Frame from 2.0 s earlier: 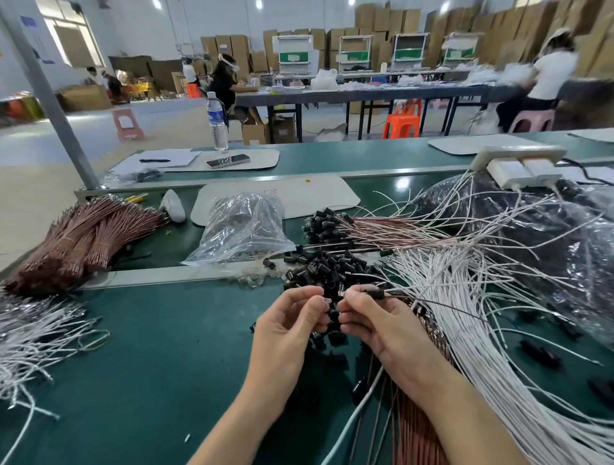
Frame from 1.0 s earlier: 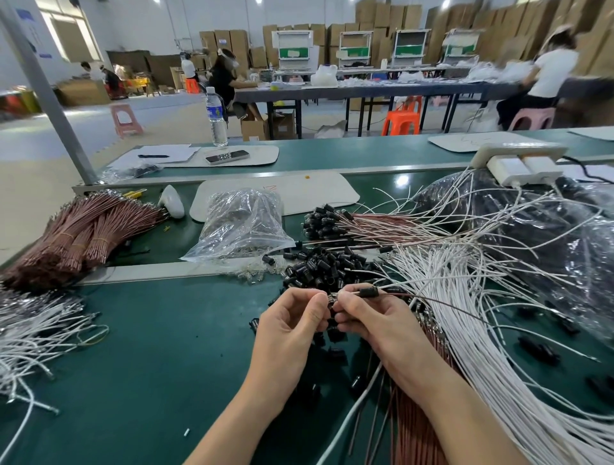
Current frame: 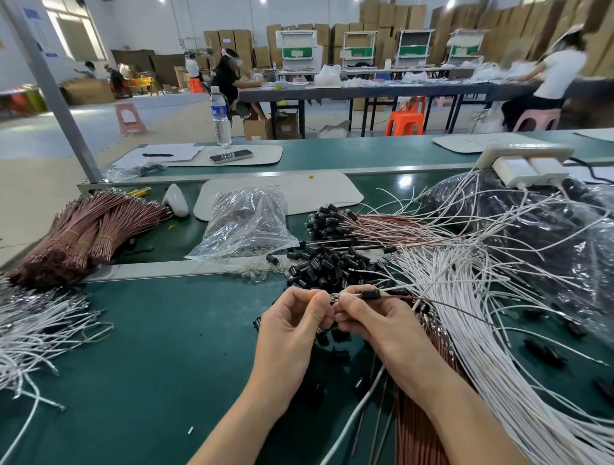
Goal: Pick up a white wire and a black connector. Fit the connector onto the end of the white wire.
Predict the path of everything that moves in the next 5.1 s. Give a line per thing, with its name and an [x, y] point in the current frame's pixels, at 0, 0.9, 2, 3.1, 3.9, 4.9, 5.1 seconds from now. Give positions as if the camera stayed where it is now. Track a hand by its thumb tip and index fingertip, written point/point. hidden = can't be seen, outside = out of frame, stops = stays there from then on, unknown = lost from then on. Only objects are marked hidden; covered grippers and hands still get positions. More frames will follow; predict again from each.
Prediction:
black connector with white and brown wires: [369, 294] [368, 296] [366, 293] [363, 295] [342, 297] [336, 303] [336, 302]
left hand: [324, 296]/[330, 302] [337, 313]/[342, 294] [337, 311]/[334, 302] [335, 310]/[336, 304] [330, 307]/[331, 298] [334, 307]/[329, 309] [327, 307]/[323, 309]
right hand: [340, 288]/[331, 296] [345, 296]/[328, 300] [346, 296]/[331, 299] [341, 300]/[328, 302] [352, 284]/[328, 287] [336, 300]/[333, 294] [341, 298]/[332, 298]

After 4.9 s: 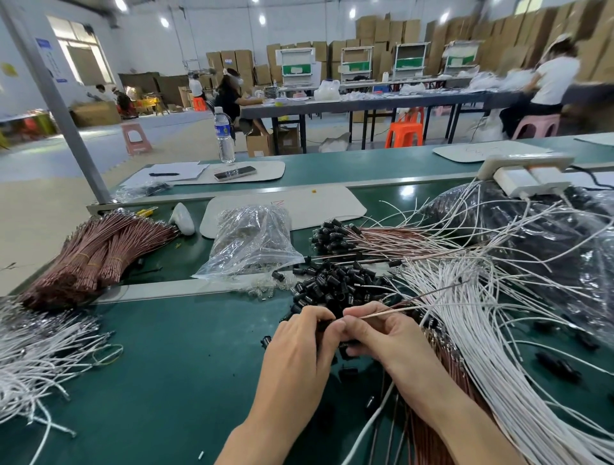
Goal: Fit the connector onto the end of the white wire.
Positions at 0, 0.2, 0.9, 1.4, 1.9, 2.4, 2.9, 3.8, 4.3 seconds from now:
black connector with white and brown wires: [343, 321] [343, 320] [335, 323] [333, 321] [333, 321] [330, 315] [282, 279] [370, 236] hidden
left hand: [342, 325]/[337, 327] [334, 326]/[330, 327] [326, 313]/[318, 334] [322, 314]/[326, 336] [322, 314]/[321, 341] [312, 308]/[320, 330] [201, 277]/[223, 293] [333, 210]/[324, 219] [392, 339]/[369, 354]
right hand: [344, 318]/[340, 312] [349, 315]/[339, 316] [342, 323]/[332, 323] [346, 316]/[335, 318] [345, 318]/[334, 320] [347, 310]/[334, 311] [389, 274]/[372, 264] [459, 205]/[456, 202] [440, 256]/[429, 246]

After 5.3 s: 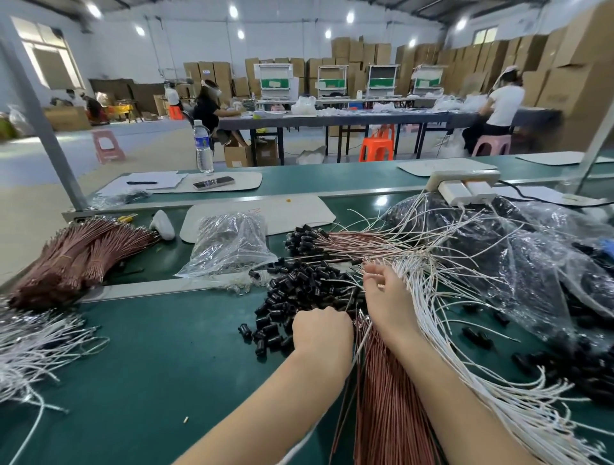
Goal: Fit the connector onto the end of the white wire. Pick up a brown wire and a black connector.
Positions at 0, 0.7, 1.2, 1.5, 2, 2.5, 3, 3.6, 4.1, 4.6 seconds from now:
brown wire: hidden [237, 288] [246, 286] [261, 292] [263, 295] [261, 295] [266, 297] [290, 300] [328, 290] [420, 263]
black connector: hidden hidden [326, 281] [332, 283] [330, 284] [325, 285] [322, 289] [309, 299] [315, 296] [404, 267]
left hand: [324, 335]/[334, 341] [226, 291]/[234, 287] [234, 290]/[240, 287] [252, 295]/[258, 291] [257, 297]/[264, 293] [259, 298]/[267, 290] [268, 299]/[276, 296] [284, 306]/[290, 294] [286, 308]/[290, 303] [322, 282]/[327, 278]
right hand: [370, 275]/[363, 266] [324, 291]/[325, 281] [321, 287]/[322, 274] [339, 283]/[332, 274] [342, 282]/[335, 277] [337, 287]/[329, 279] [327, 293]/[322, 282] [313, 302]/[307, 289] [318, 298]/[314, 287] [403, 271]/[404, 255]

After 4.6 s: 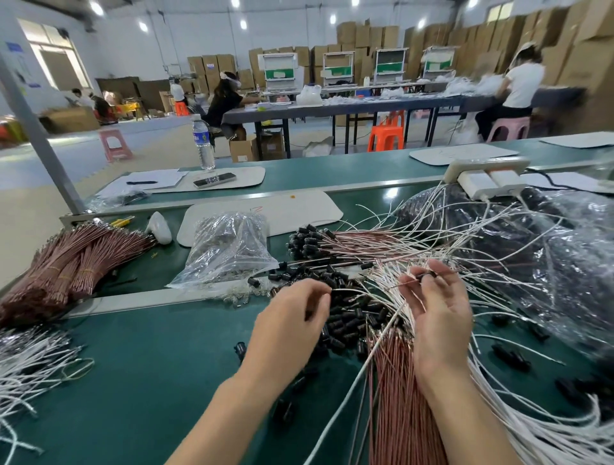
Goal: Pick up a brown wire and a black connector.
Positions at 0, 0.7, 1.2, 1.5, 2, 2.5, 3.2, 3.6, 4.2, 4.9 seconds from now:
brown wire: [443, 272] [441, 277] [421, 271] [421, 272] [386, 278] [369, 287] [366, 296] [368, 296] [366, 298] [346, 312]
black connector: [424, 277] [423, 280] [401, 277] [400, 280] [364, 284] [346, 294] [343, 295] [344, 293] [340, 298] [314, 318]
white wire: hidden [365, 276] [247, 330] [242, 330] [221, 348] [213, 361] [210, 362] [209, 364] [216, 364] [221, 364]
left hand: [328, 297]/[333, 291] [294, 215]/[308, 208] [184, 301]/[182, 283] [309, 334]/[310, 317] [289, 322]/[294, 315] [284, 316]/[286, 320] [283, 316]/[287, 324] [281, 321]/[285, 325] [287, 321]/[294, 324] [294, 320]/[296, 317]
right hand: [423, 281]/[424, 263] [423, 283]/[424, 267] [399, 280]/[395, 268] [397, 284]/[394, 271] [371, 290]/[364, 272] [350, 299]/[348, 279] [347, 305]/[343, 280] [350, 303]/[346, 279] [347, 307]/[341, 280] [326, 313]/[310, 303]

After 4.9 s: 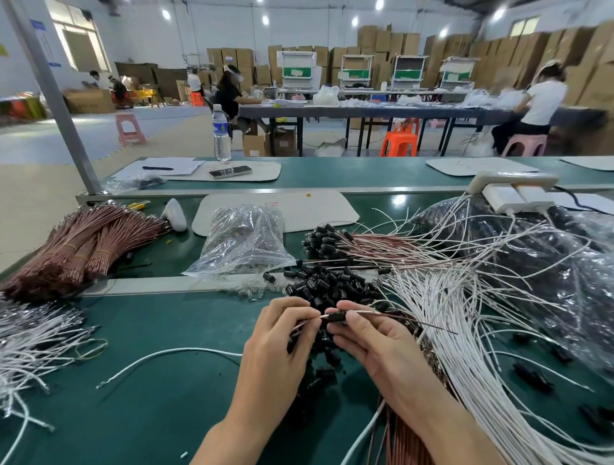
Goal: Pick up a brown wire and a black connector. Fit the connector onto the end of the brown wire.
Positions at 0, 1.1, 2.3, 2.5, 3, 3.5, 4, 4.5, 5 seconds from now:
brown wire: [369, 314] [364, 311] [357, 310] [372, 302] [362, 304] [385, 305] [380, 308] [388, 312] [384, 312]
black connector: [336, 317] [317, 316] [326, 321] [342, 310] [341, 310] [348, 310] [348, 312] [364, 312] [360, 313]
white wire: [240, 356] [296, 328] [353, 311] [381, 302] [416, 336] [423, 366] [440, 369] [416, 327] [412, 323]
left hand: [316, 318]/[317, 315] [316, 319]/[320, 307] [323, 328]/[329, 307] [321, 324]/[323, 306] [315, 319]/[331, 316] [319, 324]/[327, 316] [318, 324]/[326, 313] [319, 328]/[324, 319] [317, 325]/[325, 319]
right hand: [349, 314]/[332, 302] [392, 292]/[382, 292] [340, 312]/[325, 304] [359, 297]/[347, 289] [356, 309]/[344, 299] [366, 298]/[350, 295] [354, 302]/[336, 301] [339, 324]/[335, 309] [328, 322]/[326, 310]

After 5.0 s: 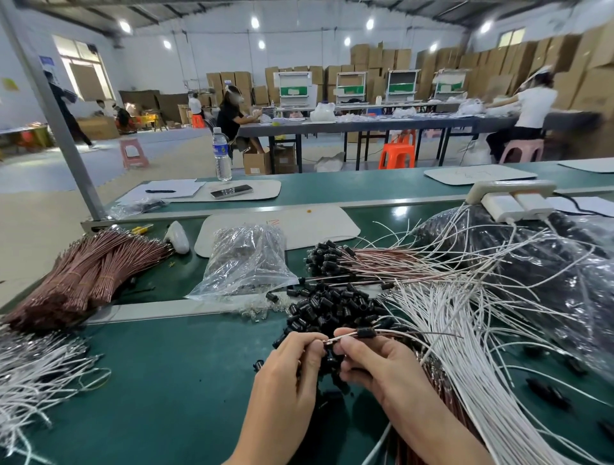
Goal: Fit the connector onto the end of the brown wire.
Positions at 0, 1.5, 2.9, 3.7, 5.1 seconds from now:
black connector: [366, 333] [363, 335] [387, 326] stops
left hand: [322, 348]/[330, 340] [321, 345]/[329, 352] [275, 329]/[281, 325] [268, 305]/[262, 305] [336, 342]/[336, 334]
right hand: [333, 345]/[331, 331] [338, 344]/[364, 298] [350, 330]/[342, 334] stops

